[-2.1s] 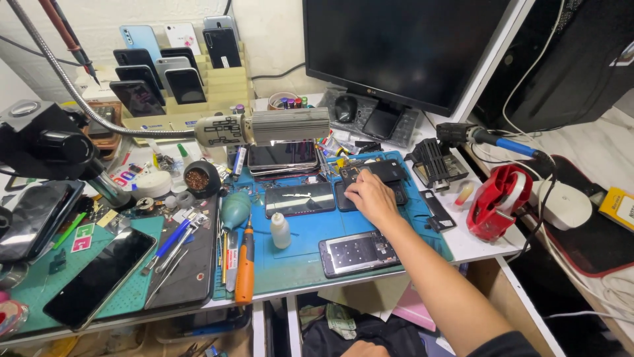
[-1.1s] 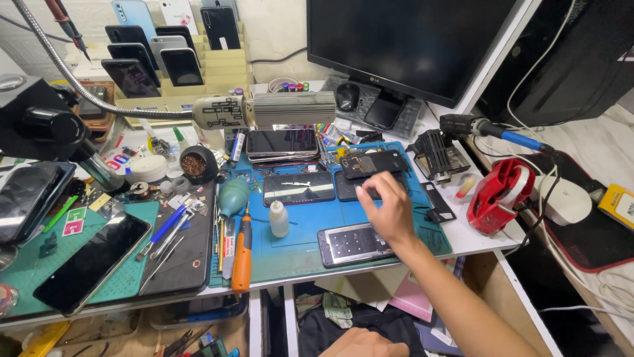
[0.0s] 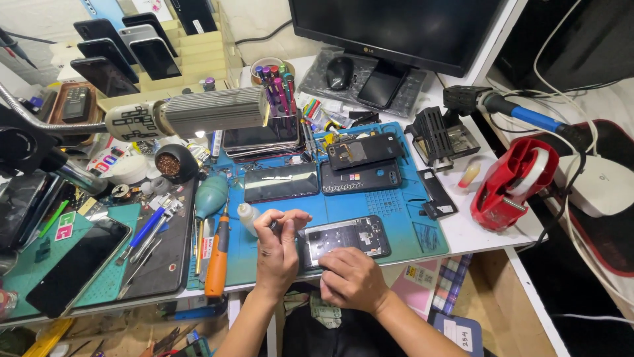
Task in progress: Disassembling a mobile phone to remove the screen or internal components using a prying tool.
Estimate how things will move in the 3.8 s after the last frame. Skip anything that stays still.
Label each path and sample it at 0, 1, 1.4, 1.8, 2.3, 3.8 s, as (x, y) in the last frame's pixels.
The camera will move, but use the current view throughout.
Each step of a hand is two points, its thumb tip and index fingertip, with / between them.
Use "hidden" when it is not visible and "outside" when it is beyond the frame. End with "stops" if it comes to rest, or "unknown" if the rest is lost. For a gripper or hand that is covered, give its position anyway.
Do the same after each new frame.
dark grey precision screwdriver: (278, 229) hidden hidden hidden (317, 248) (273, 215)
left hand: (289, 224)/(284, 220) (310, 226)/(316, 217) (305, 224)/(309, 208) (305, 221)/(305, 208) (311, 209)/(289, 205) (293, 218)/(271, 208)
right hand: (324, 277)/(329, 278) (324, 274)/(327, 275) (322, 274)/(326, 276) (321, 273)/(323, 274) (321, 276)/(324, 276) (317, 274)/(311, 258)

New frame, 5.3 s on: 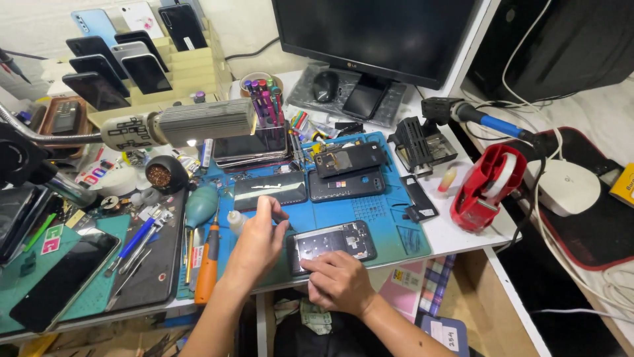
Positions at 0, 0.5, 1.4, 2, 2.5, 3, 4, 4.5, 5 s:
dark grey precision screwdriver: (283, 223) (266, 245) (254, 284) (282, 292) (282, 289) (262, 281) (278, 265) hidden hidden
left hand: (285, 224)/(278, 215) (272, 252)/(259, 245) (253, 281)/(221, 273) (300, 291)/(279, 273) (299, 289)/(273, 266) (261, 283)/(238, 272) (290, 260)/(278, 248) (298, 254)/(280, 256) (308, 238)/(289, 243)
right hand: (311, 279)/(314, 279) (309, 270)/(309, 255) (306, 272)/(317, 277) (326, 176)/(331, 178) (345, 199)/(339, 194) (338, 292)/(341, 286) (341, 288)/(343, 285) (341, 285)/(342, 285) (318, 280)/(318, 276)

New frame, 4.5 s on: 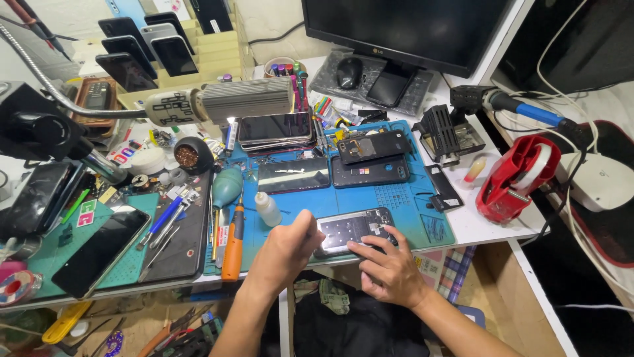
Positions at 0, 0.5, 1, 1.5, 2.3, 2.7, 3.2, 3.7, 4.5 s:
dark grey precision screwdriver: hidden hidden hidden hidden hidden (315, 234) (304, 233) (295, 234) hidden
left hand: (322, 237)/(304, 239) (332, 223)/(313, 226) (331, 237)/(320, 230) (314, 253)/(329, 240) (329, 231)/(307, 231) (320, 239)/(317, 231) (316, 232)/(303, 230) (314, 231)/(300, 232) (383, 320)/(381, 318)
right hand: (362, 270)/(363, 270) (341, 264)/(341, 259) (343, 269)/(337, 261) (344, 268)/(344, 265) (342, 267)/(340, 263) (339, 265)/(341, 262) (344, 265)/(341, 262) (338, 261)/(336, 249) (353, 249)/(347, 248)

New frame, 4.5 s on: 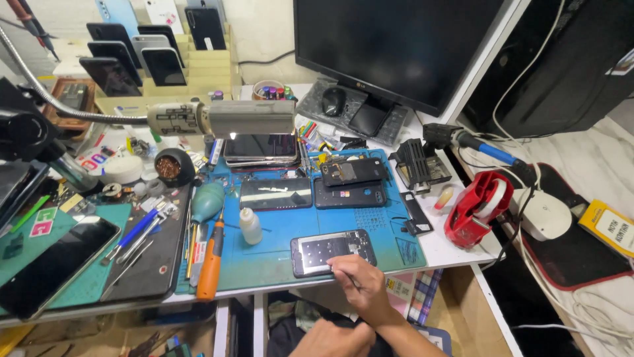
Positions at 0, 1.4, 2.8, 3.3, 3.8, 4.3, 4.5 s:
left hand: (363, 344)/(362, 342) (321, 293)/(322, 288) (365, 263)/(365, 256) (372, 262)/(374, 256) (361, 256)/(353, 256) (369, 260)/(370, 256) (374, 252)/(359, 252)
right hand: (338, 272)/(332, 271) (385, 263)/(381, 251) (390, 267)/(378, 257) stops

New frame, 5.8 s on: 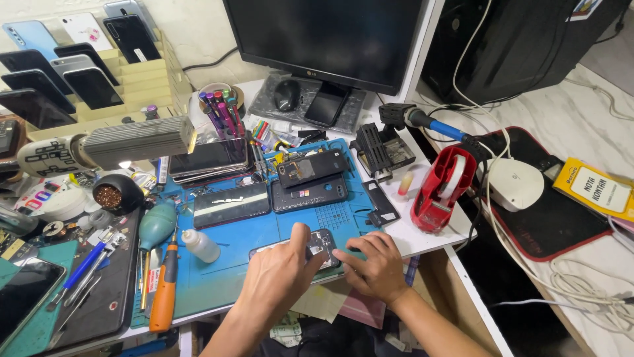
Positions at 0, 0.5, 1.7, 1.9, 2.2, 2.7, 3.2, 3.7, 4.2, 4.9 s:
dark grey precision screwdriver: hidden (308, 252) (324, 249) hidden hidden hidden hidden hidden hidden hidden
left hand: (326, 257)/(302, 246) (313, 261)/(310, 249) (331, 255)/(327, 248) (329, 254)/(327, 249) (334, 266)/(337, 257) (340, 255)/(334, 252) (341, 247)/(326, 244) (341, 246)/(320, 241) (348, 253)/(329, 254) (346, 255)/(332, 246)

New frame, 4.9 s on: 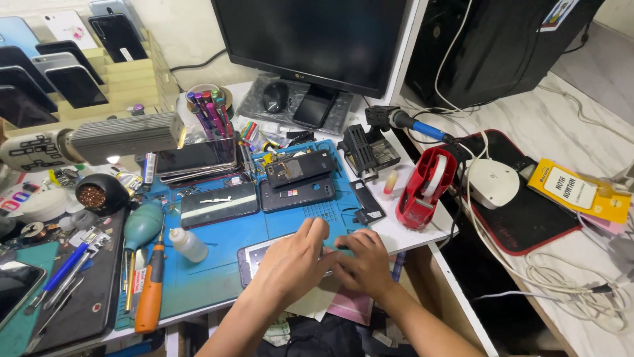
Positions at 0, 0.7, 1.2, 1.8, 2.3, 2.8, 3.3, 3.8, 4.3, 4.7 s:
left hand: (333, 253)/(320, 245) (313, 242)/(312, 241) (309, 242)/(309, 238) (312, 239)/(308, 237) (316, 239)/(311, 235) (317, 240)/(314, 235) (324, 234)/(311, 233) (321, 234)/(304, 228) (329, 233)/(304, 229) (326, 237)/(300, 227)

